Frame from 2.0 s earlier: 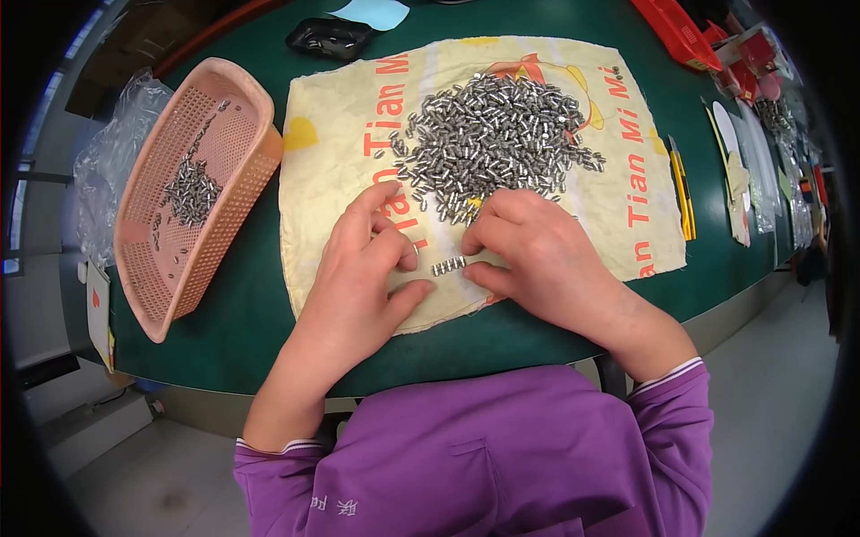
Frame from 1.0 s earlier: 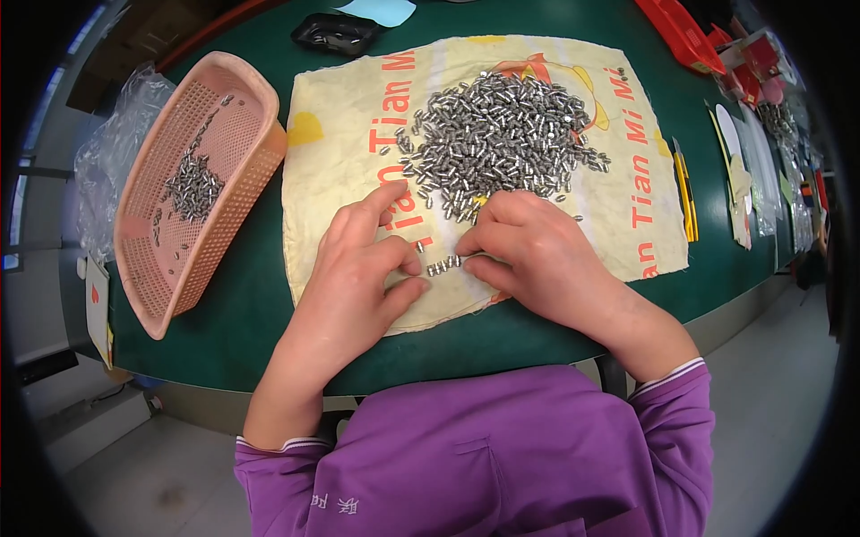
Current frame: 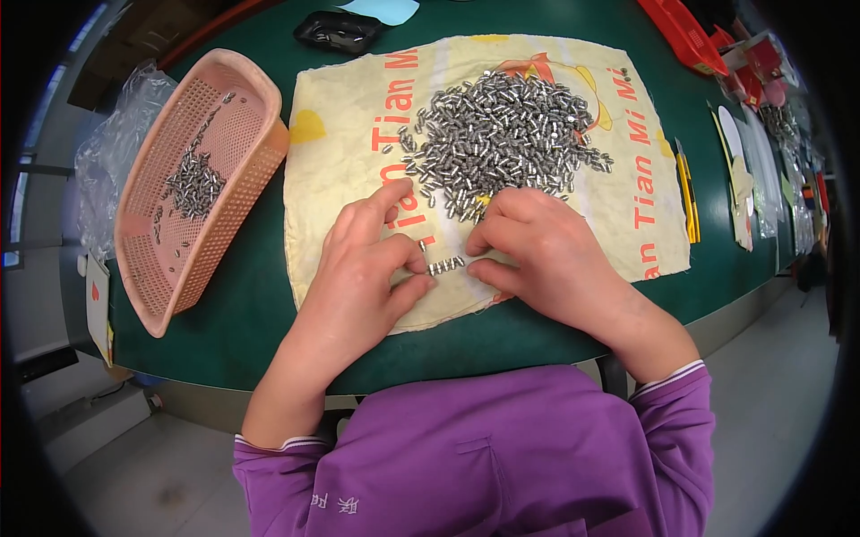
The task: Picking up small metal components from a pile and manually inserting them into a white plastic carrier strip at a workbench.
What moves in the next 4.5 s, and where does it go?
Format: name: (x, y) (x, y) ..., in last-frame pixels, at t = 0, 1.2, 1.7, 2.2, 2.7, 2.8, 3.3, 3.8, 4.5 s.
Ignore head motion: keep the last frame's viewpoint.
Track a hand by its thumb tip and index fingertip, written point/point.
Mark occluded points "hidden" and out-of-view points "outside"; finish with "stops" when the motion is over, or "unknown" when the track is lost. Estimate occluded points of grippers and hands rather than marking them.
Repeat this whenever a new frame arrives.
left hand: (417, 286)/(407, 269) (433, 285)/(424, 269) (418, 276)/(406, 262) (406, 283)/(395, 266) (406, 288)/(391, 271) (405, 289)/(391, 272) (404, 290)/(388, 274) (413, 290)/(400, 278) (430, 279)/(423, 261)
right hand: (482, 269)/(483, 252) (489, 262)/(485, 246) (491, 258)/(495, 250) (484, 262)/(487, 255) (474, 267)/(477, 261) (472, 267)/(475, 260) (459, 274)/(462, 263) (472, 266)/(470, 251) (471, 272)/(471, 258)

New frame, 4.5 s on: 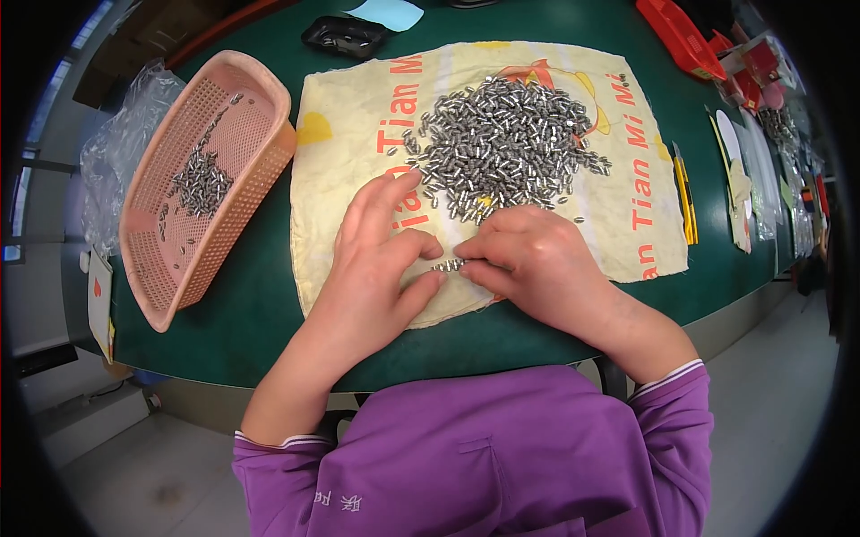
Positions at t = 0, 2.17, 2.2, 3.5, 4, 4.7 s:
left hand: (432, 278)/(426, 260) (386, 241)/(399, 213) (384, 239)/(397, 212) (204, 172)/(187, 142) (432, 265)/(429, 248) (429, 276)/(437, 216)
right hand: (472, 272)/(473, 257) (464, 290)/(454, 266) (463, 290)/(453, 266) (471, 214)/(465, 202) (489, 230)/(486, 222) (465, 260)/(464, 250)

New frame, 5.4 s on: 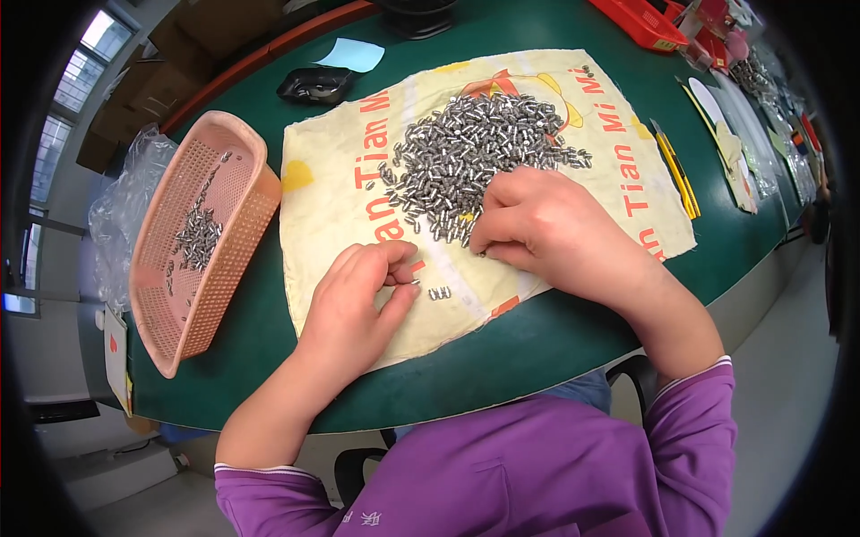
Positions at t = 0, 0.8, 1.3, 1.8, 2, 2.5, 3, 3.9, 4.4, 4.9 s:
left hand: (410, 291)/(409, 253) (422, 309)/(417, 234) (416, 312)/(412, 230) (389, 309)/(397, 232) (386, 306)/(393, 229) (384, 302)/(385, 230) (395, 306)/(400, 230) (416, 311)/(415, 226) (412, 305)/(407, 221) (430, 307)/(416, 232)
right hand: (494, 248)/(488, 240) (468, 296)/(462, 284) (476, 288)/(481, 276) (469, 295)/(473, 283) (466, 295)/(469, 285) (459, 296)/(461, 284) (472, 283)/(476, 274) (478, 296)/(474, 274) (467, 301)/(461, 278) (458, 303)/(463, 287)

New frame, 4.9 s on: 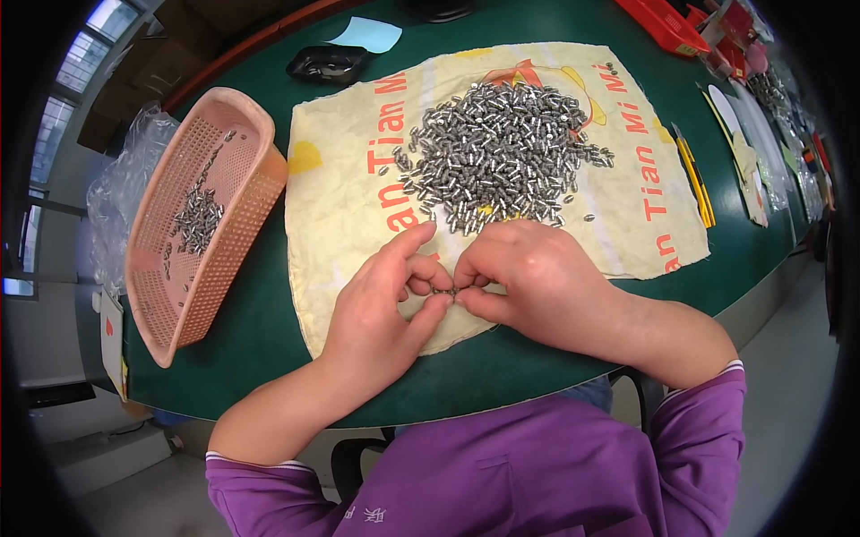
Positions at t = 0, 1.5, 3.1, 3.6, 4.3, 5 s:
row of small silver metal pellets: (447, 293) (456, 296) (451, 296) (452, 296) (443, 311) hidden
left hand: (440, 301)/(431, 223) (429, 311)/(430, 213) (432, 311)/(425, 211) (438, 308)/(435, 221) (424, 279)/(467, 276) (349, 230)/(355, 175)

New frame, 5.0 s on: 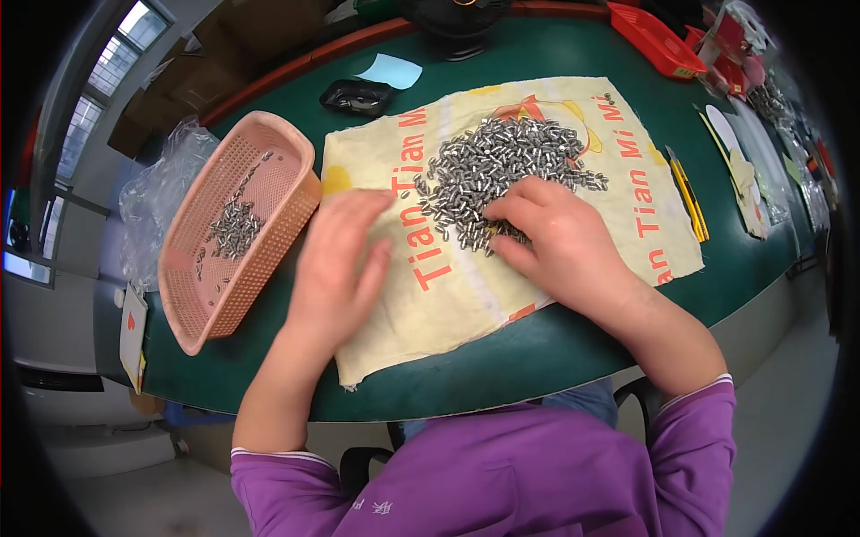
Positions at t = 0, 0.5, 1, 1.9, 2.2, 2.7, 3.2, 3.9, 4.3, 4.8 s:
row of small silver metal pellets: hidden (442, 269) (450, 286) (458, 300) (465, 302) (458, 305) stops
left hand: (376, 243)/(383, 196) (434, 293)/(440, 228) (439, 308)/(445, 279) (450, 311)/(450, 293) (442, 310)/(447, 296) (447, 320)/(444, 297) (446, 319)/(443, 296) (434, 314)/(433, 291) (434, 316)/(433, 295) (436, 322)/(439, 300)
right hand: (500, 241)/(494, 216) (475, 277)/(463, 260) (489, 289)/(485, 273) (480, 303)/(481, 291) (488, 309)/(486, 295) (481, 309)/(481, 296) (488, 313)/(473, 290) (489, 300)/(483, 290) (473, 291)/(462, 280) (491, 290)/(483, 282)

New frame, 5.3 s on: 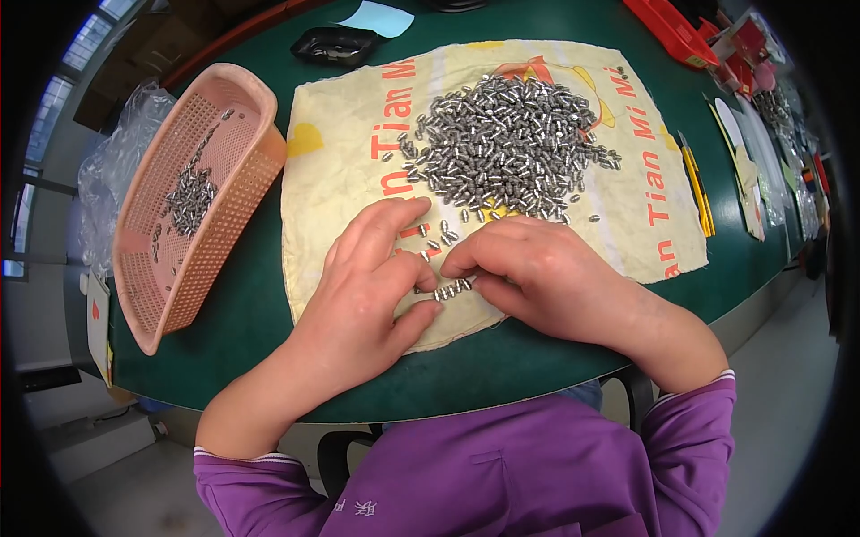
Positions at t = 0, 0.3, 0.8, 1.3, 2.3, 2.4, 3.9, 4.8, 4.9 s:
left hand: (419, 308)/(417, 287) (418, 305)/(413, 280) (420, 306)/(414, 285) (406, 304)/(412, 284) (404, 305)/(402, 278) (403, 306)/(400, 279) (414, 320)/(420, 302) (416, 302)/(417, 281) (416, 301)/(414, 280)
right hand: (482, 282)/(456, 273) (483, 287)/(450, 274) (492, 274)/(480, 262) (491, 278)/(484, 268) (498, 297)/(489, 292) (496, 298)/(486, 293) (502, 273)/(503, 264) (499, 290)/(490, 268) (497, 289)/(488, 267)

